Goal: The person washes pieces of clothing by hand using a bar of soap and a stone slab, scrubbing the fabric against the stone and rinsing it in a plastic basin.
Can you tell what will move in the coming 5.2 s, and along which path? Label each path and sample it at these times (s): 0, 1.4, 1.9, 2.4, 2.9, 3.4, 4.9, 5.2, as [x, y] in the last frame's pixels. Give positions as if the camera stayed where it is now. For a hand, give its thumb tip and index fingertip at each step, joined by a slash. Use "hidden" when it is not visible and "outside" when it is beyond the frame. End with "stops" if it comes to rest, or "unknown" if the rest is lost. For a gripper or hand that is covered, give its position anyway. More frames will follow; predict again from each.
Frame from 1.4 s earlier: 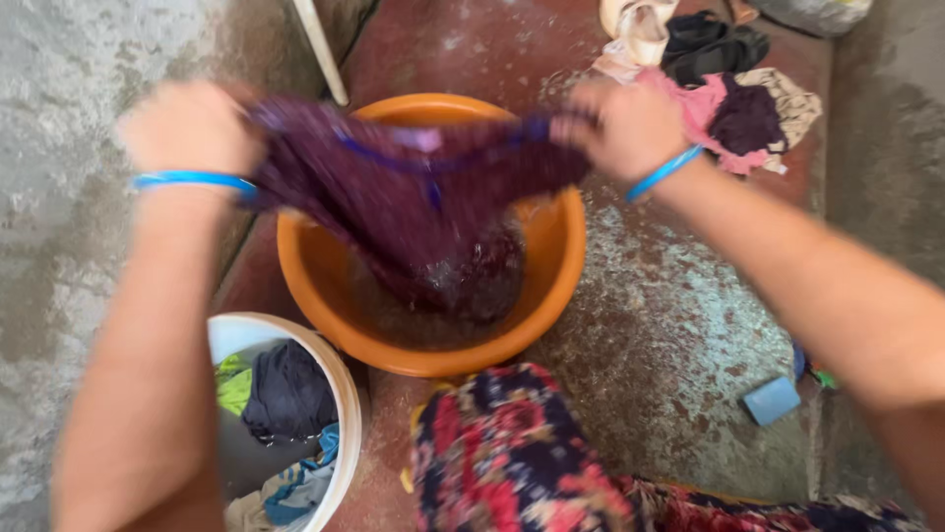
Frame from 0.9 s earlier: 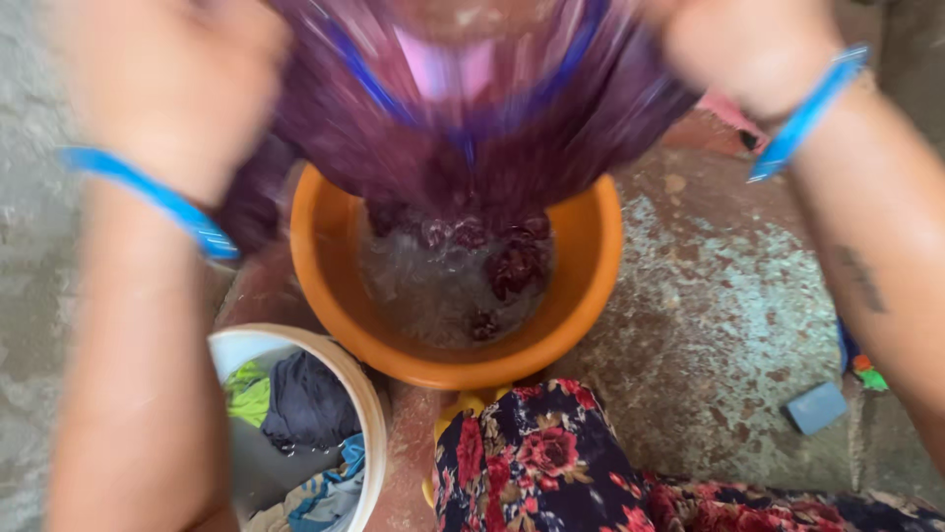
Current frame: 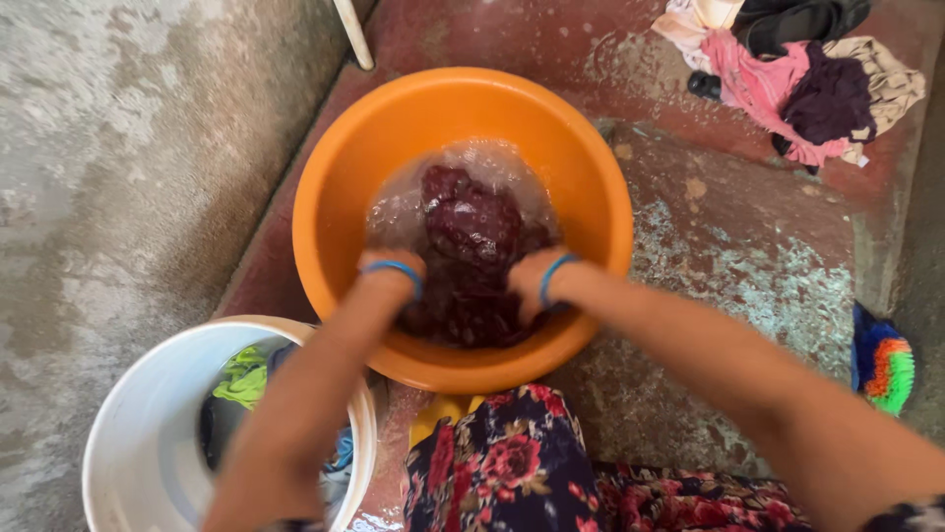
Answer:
maroon garment with blue trim: [472, 251] [482, 231] [649, 103] [511, 154] [468, 267] [574, 133] [757, 222] [603, 205]
left hand: [409, 271]/[407, 272] [487, 113]/[496, 89] [488, 168]/[475, 142] [328, 88]/[311, 90] [460, 246]/[460, 233] [422, 149]/[408, 131] [498, 239]/[493, 192] [359, 133]/[366, 112]
right hand: [529, 324]/[518, 297] [484, 177]/[489, 131] unknown

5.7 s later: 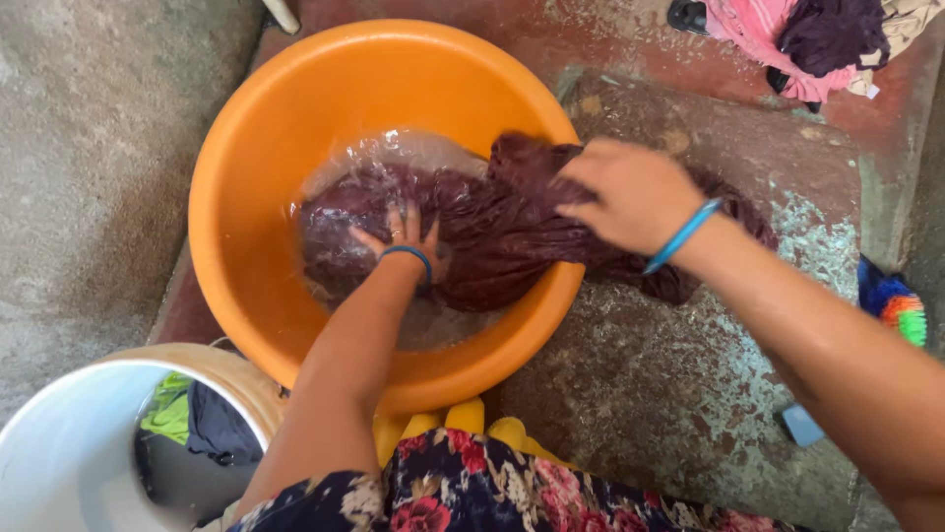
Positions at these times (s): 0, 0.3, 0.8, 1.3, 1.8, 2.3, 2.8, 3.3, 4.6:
maroon garment with blue trim: [517, 222] [580, 197] [686, 230] [558, 204] [653, 211] [659, 265] [657, 281] [664, 295] [667, 291]
left hand: [449, 268]/[434, 218] [443, 231]/[430, 169] [507, 244]/[507, 199] [485, 89]/[474, 64] [682, 281]/[701, 240] [680, 200]/[666, 200] [692, 227]/[676, 206] [692, 244]/[677, 219] [660, 318]/[632, 261]
right hand: [565, 213]/[567, 187] [710, 158]/[714, 137] [760, 169]/[798, 143] [651, 232]/[695, 215] [745, 261]/[777, 237] [700, 190]/[690, 203] [679, 222]/[680, 215] [676, 232]/[673, 232] [662, 312]/[679, 258]

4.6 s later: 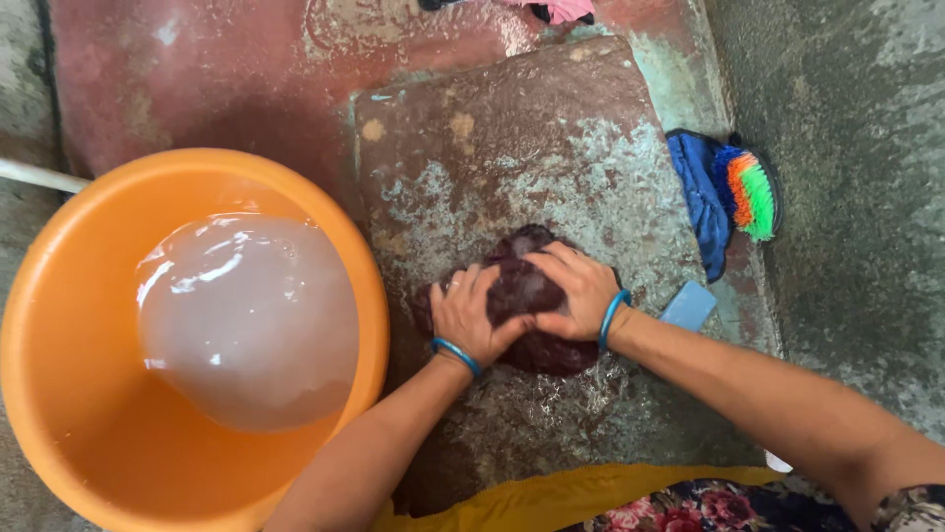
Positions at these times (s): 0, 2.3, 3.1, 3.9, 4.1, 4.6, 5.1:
maroon garment with blue trim: [523, 300] hidden outside outside stops
right hand: [527, 321]/[528, 255] outside outside outside outside outside outside

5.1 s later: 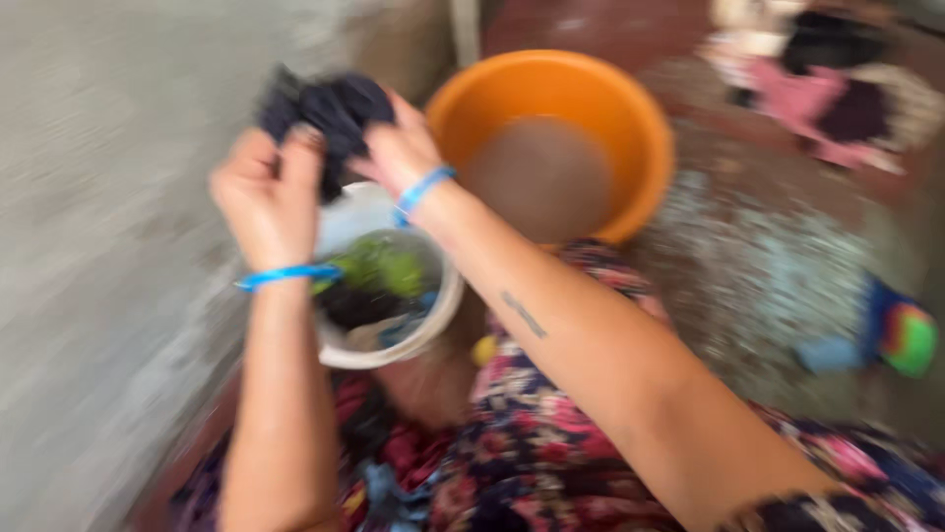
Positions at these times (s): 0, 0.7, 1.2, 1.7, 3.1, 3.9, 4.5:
small black garment with straps: [328, 118] [685, 232] [726, 222] [825, 156] [743, 241] [767, 171] [758, 172]
blue bar of soap: [830, 355] [830, 355] [830, 355] [830, 355] [830, 355] [830, 355] [889, 226]
left hand: [310, 121]/[302, 153] [654, 178]/[650, 182] [684, 196]/[665, 172] [726, 124]/[756, 116] [684, 159]/[692, 149] [723, 116]/[698, 100] [733, 241]/[724, 233]
right hand: [369, 128]/[360, 76] [727, 253]/[720, 239] [726, 251]/[742, 239] [892, 159]/[889, 159] [840, 270]/[849, 240] [883, 210]/[897, 206] [803, 283]/[812, 246]

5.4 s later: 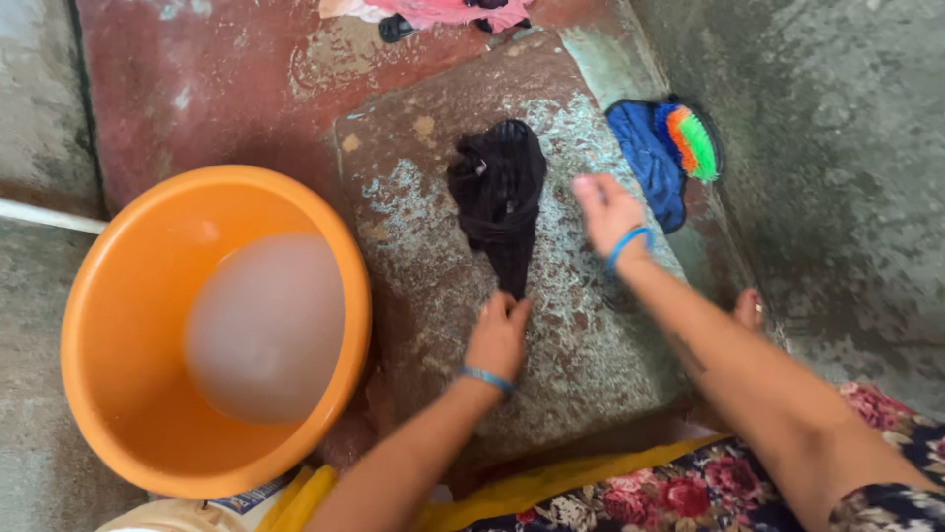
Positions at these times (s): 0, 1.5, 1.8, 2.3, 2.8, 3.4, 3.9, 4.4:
small black garment with straps: [499, 195] [493, 198] [500, 200] [498, 252] [510, 314] [494, 267] [487, 266] [494, 295]
blue bar of soap: [594, 199] [515, 192] [626, 277] stops
left hand: [526, 314]/[526, 301] [517, 311]/[528, 283] [529, 317]/[534, 302] [468, 277]/[457, 246] [504, 306]/[485, 278] [474, 230]/[447, 210] [459, 228]/[441, 208] [476, 259]/[458, 235]
right hand: [557, 207]/[567, 191] [535, 212]/[534, 185] [562, 285]/[539, 251] [485, 253]/[494, 254] [494, 290]/[489, 254] [484, 231]/[487, 204] [469, 215]/[477, 188] [471, 247]/[476, 207]

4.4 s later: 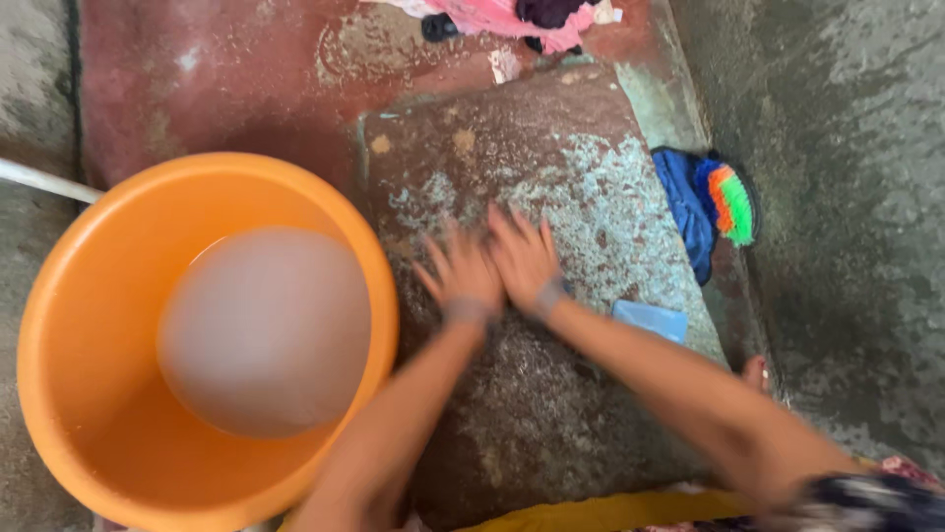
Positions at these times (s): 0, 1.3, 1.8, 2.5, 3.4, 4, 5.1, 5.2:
small black garment with straps: [499, 303] [496, 305] [496, 301] [516, 343] [510, 215] [507, 213] [502, 236] [490, 233]
left hand: [491, 266]/[475, 237] [499, 310]/[491, 298] [496, 305]/[491, 294] [489, 381]/[505, 334] [243, 286]/[248, 288] [268, 227]/[284, 236] [415, 206]/[440, 194] [455, 181]/[447, 148]
right hand: [490, 254]/[501, 212] [497, 282]/[499, 296] [497, 274]/[505, 299] [550, 359]/[536, 333] [568, 333]/[563, 324] [545, 170]/[546, 167] [533, 216]/[525, 220] [538, 242]/[524, 244]

